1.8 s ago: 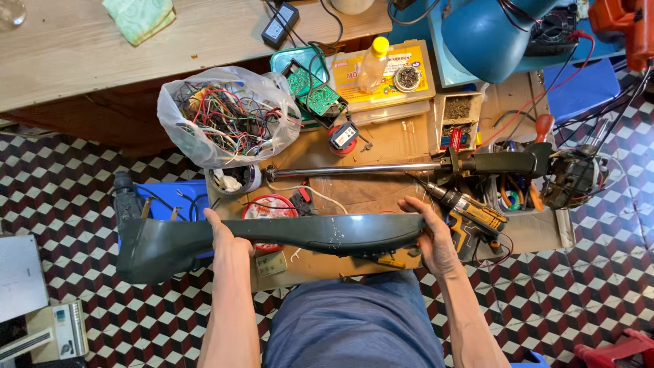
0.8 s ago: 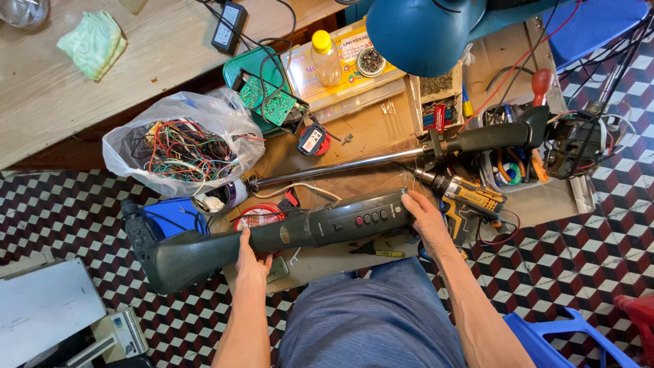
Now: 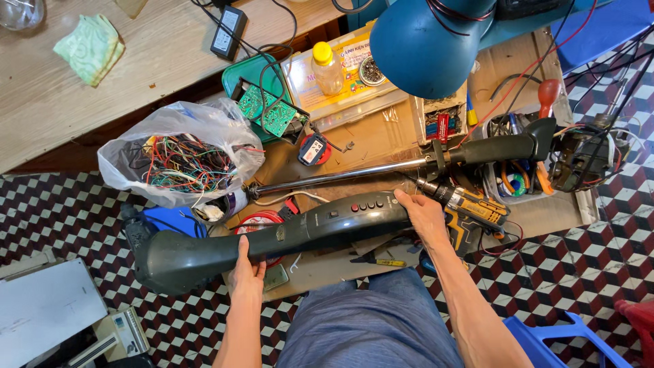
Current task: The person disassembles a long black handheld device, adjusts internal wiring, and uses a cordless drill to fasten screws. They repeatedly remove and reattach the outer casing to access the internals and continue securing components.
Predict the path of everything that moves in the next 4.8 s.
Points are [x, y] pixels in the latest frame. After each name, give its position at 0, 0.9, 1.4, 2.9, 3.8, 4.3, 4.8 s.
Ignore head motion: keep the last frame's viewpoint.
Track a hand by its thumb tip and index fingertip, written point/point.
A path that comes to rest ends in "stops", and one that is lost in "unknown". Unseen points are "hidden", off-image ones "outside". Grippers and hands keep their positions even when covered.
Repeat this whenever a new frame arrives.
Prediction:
long dark plastic fan column casing: [276, 240] [283, 247] [283, 247] [284, 247] [285, 237] [285, 240] [290, 226]
left hand: [243, 238]/[246, 249] [249, 250]/[251, 254] [250, 251]/[250, 254] [250, 252]/[252, 254] [249, 248]/[250, 245] [255, 251]/[264, 259] [262, 253]/[273, 257]
right hand: [398, 194]/[403, 199] [389, 216]/[408, 197] [385, 219]/[408, 199] [371, 225]/[409, 199] [382, 205]/[410, 191] [405, 215]/[413, 201] [431, 225]/[428, 215]

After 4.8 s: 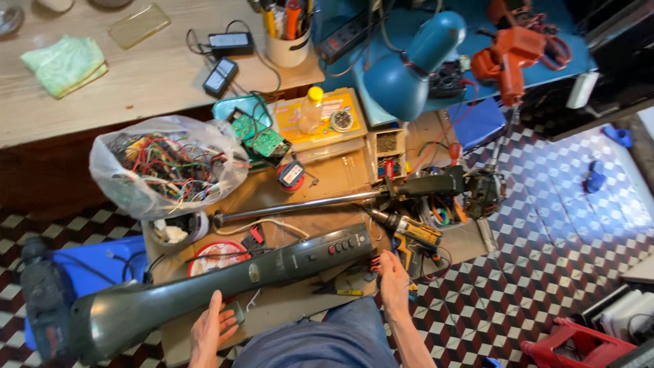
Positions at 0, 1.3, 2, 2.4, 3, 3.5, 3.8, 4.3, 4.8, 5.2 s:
left hand: [217, 296]/[224, 306] [231, 308]/[237, 312] [281, 273]/[282, 273] [321, 266]/[319, 277] [351, 317]/[350, 326] outside outside outside outside outside
right hand: [386, 255]/[381, 250] [369, 264]/[361, 268] [381, 273]/[377, 269] [417, 273]/[408, 273] [462, 306]/[449, 307] [393, 289]/[390, 295] [355, 301]/[354, 307] [290, 319]/[293, 319] [254, 292]/[261, 294] [249, 296]/[256, 297]

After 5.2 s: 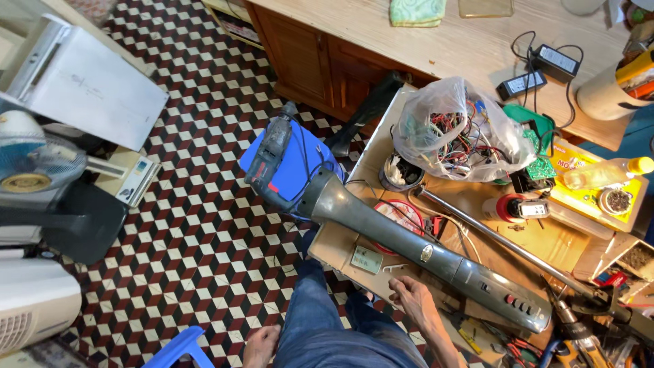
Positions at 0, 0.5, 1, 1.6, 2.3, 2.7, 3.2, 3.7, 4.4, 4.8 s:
long dark plastic fan column casing: [419, 249] [419, 249] [419, 238] [412, 247] [410, 280] [411, 277] [420, 267] [421, 257] [428, 263] [420, 281]
black power cord: hidden [365, 183] [365, 183] [365, 183] [365, 183] [365, 183] [365, 183] [365, 183] [365, 183] [343, 191]
left hand: [281, 320]/[279, 327] [303, 173]/[304, 174] [339, 180]/[325, 158] [323, 187]/[321, 178] [287, 231]/[279, 194] [347, 263]/[355, 226] [365, 257]/[376, 222] [370, 251]/[388, 215] [359, 200]/[357, 195] [329, 173]/[331, 168]
right hand: [395, 282]/[392, 285] [397, 281]/[388, 286] [427, 281]/[418, 281] [451, 272]/[437, 276] [435, 278]/[428, 272] [431, 280]/[427, 268] [445, 285]/[442, 275] [452, 283]/[442, 277] [446, 283]/[436, 281] [449, 291]/[441, 290]

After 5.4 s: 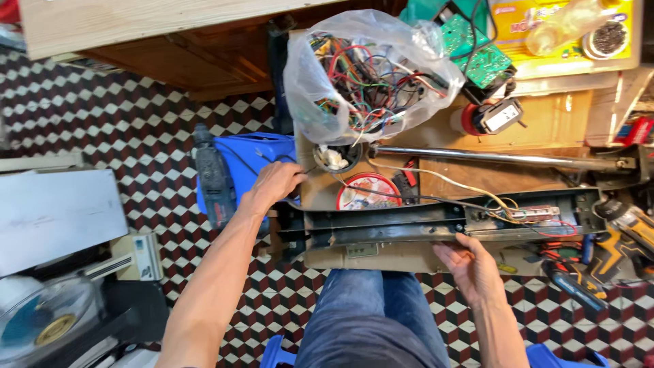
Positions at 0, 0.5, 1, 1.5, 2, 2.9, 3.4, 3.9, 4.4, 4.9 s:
long dark plastic fan column casing: [434, 223] [433, 217] [425, 211] [427, 213] [425, 216] [441, 215] [436, 214] [446, 219] [441, 217] [437, 221]
cream-white cable: [450, 181] [450, 181] [450, 181] [450, 181] [450, 181] [464, 178] [455, 198] [457, 221] [450, 218] [442, 212]
black power cord: [317, 172] [316, 203] [332, 214] [341, 213] [294, 203] hidden hidden hidden hidden hidden
left hand: [306, 177]/[302, 174] [354, 220]/[350, 216] [371, 235]/[366, 225] [372, 243]/[378, 231] [330, 223]/[309, 218] [425, 179]/[428, 160] [424, 197]/[421, 190] [432, 220]/[432, 212] [433, 221]/[428, 216] [427, 216]/[423, 212]
right hand: [460, 237]/[452, 234] [457, 233]/[448, 229] [454, 223]/[444, 220] [469, 224]/[456, 220] [458, 228]/[446, 226] [470, 229]/[455, 222] [467, 228]/[454, 222] [469, 230]/[460, 222] [471, 232]/[462, 224] [476, 235]/[462, 230]

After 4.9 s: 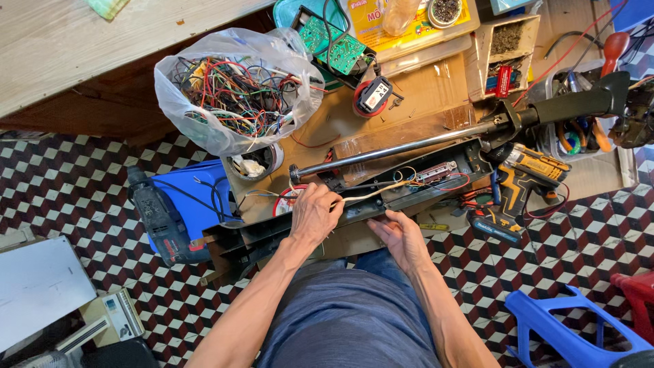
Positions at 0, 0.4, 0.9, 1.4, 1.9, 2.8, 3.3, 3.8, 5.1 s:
long dark plastic fan column casing: [353, 208] [352, 211] [351, 208] [347, 208] [346, 208] [341, 213] [341, 210] [343, 211] [341, 197]
cream-white cable: [355, 198] [354, 200] [356, 209] [353, 206] [350, 211] [328, 201] [329, 201] [331, 201] [334, 192]
left hand: [341, 204]/[338, 202] [341, 206]/[338, 203] [341, 213]/[339, 208] [341, 211]/[339, 205] [339, 212]/[337, 204] [281, 223]/[281, 216] [333, 219]/[334, 207] [336, 213]/[336, 208] [332, 199]/[328, 199]
right hand: [389, 211]/[380, 210] [389, 214]/[380, 212] [387, 216]/[379, 212] [376, 206]/[379, 193] [384, 211]/[384, 203] [385, 212]/[384, 201] [384, 212]/[384, 199] [386, 211]/[389, 192] [407, 244]/[417, 224]

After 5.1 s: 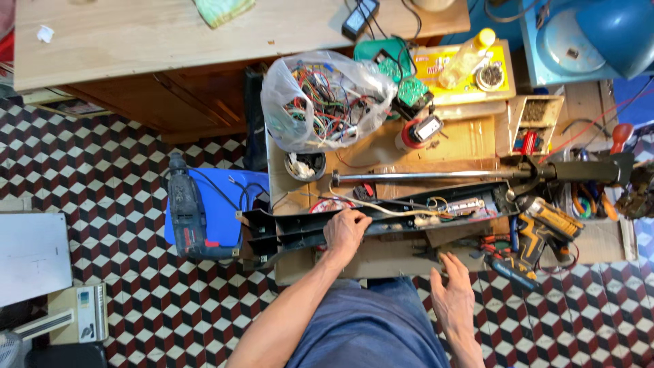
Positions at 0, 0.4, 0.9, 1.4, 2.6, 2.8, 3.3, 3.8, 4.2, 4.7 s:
left hand: [370, 219]/[365, 220] [364, 215]/[362, 214] [362, 216]/[363, 213] [397, 235]/[396, 229] [402, 246]/[406, 231] stops
right hand: [434, 271]/[444, 256] [441, 283]/[452, 272] [436, 287]/[445, 275] [434, 278]/[439, 266] [428, 253]/[432, 245] [427, 255]/[430, 246] [427, 257]/[429, 248] [425, 260]/[427, 250] stops

